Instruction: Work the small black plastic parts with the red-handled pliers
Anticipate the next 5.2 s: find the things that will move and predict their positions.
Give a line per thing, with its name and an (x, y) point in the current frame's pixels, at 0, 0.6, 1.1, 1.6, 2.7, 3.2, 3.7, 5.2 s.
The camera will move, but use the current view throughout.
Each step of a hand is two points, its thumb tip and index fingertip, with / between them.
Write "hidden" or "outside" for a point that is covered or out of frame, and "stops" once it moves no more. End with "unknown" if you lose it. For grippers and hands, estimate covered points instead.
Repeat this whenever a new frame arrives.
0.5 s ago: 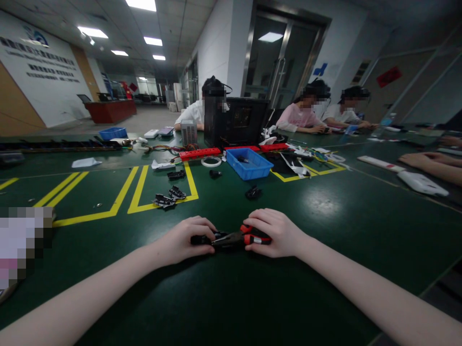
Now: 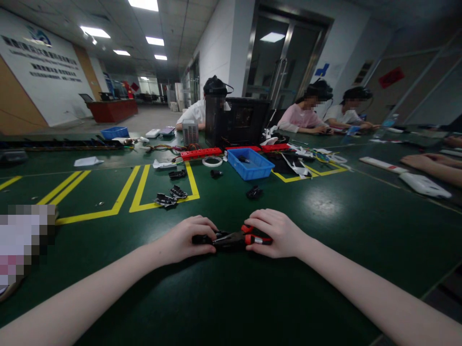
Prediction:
right hand: (247, 247)/(245, 225) (248, 246)/(246, 224) (247, 245)/(246, 222) (248, 242)/(243, 218) (248, 241)/(243, 220) (248, 239)/(243, 218) stops

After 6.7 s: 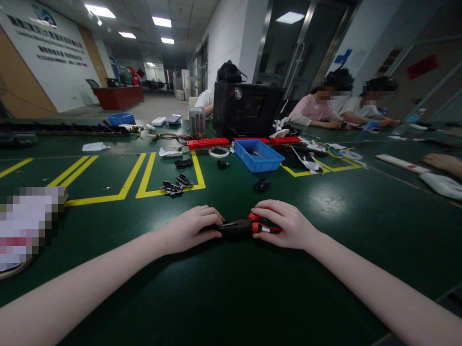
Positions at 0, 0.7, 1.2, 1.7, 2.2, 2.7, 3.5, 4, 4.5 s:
right hand: (255, 234)/(251, 213) (258, 227)/(248, 209) (259, 232)/(246, 208) (262, 227)/(255, 202) (264, 225)/(259, 203) (263, 223)/(260, 198) (257, 227)/(257, 206) stops

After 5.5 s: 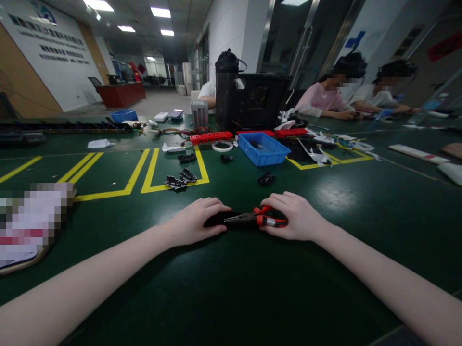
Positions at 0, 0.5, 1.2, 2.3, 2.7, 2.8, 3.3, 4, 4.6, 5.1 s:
left hand: (224, 227)/(233, 211) (224, 228)/(233, 215) (225, 226)/(230, 222) (224, 229)/(226, 224) (224, 229)/(226, 225) (224, 229)/(226, 225) (224, 229)/(225, 226) (225, 229)/(224, 225) stops
right hand: (262, 225)/(261, 208) (263, 228)/(261, 212) (265, 222)/(262, 204) (265, 222)/(260, 204) (268, 222)/(262, 206) (269, 221)/(263, 205) (266, 219)/(262, 200) stops

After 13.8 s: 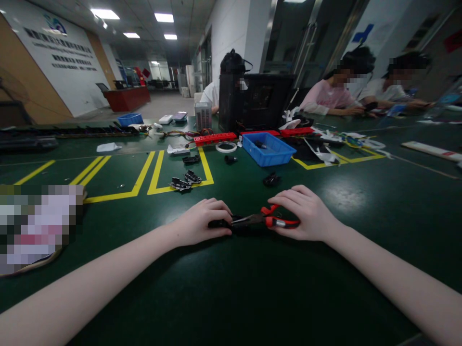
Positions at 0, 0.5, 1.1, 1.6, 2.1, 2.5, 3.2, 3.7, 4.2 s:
right hand: (272, 222)/(269, 204) (271, 223)/(267, 206) (272, 221)/(268, 204) (271, 220)/(267, 202) (272, 220)/(269, 202) (271, 220)/(269, 202) (270, 227)/(266, 209) (270, 229)/(266, 212) (270, 223)/(266, 203)

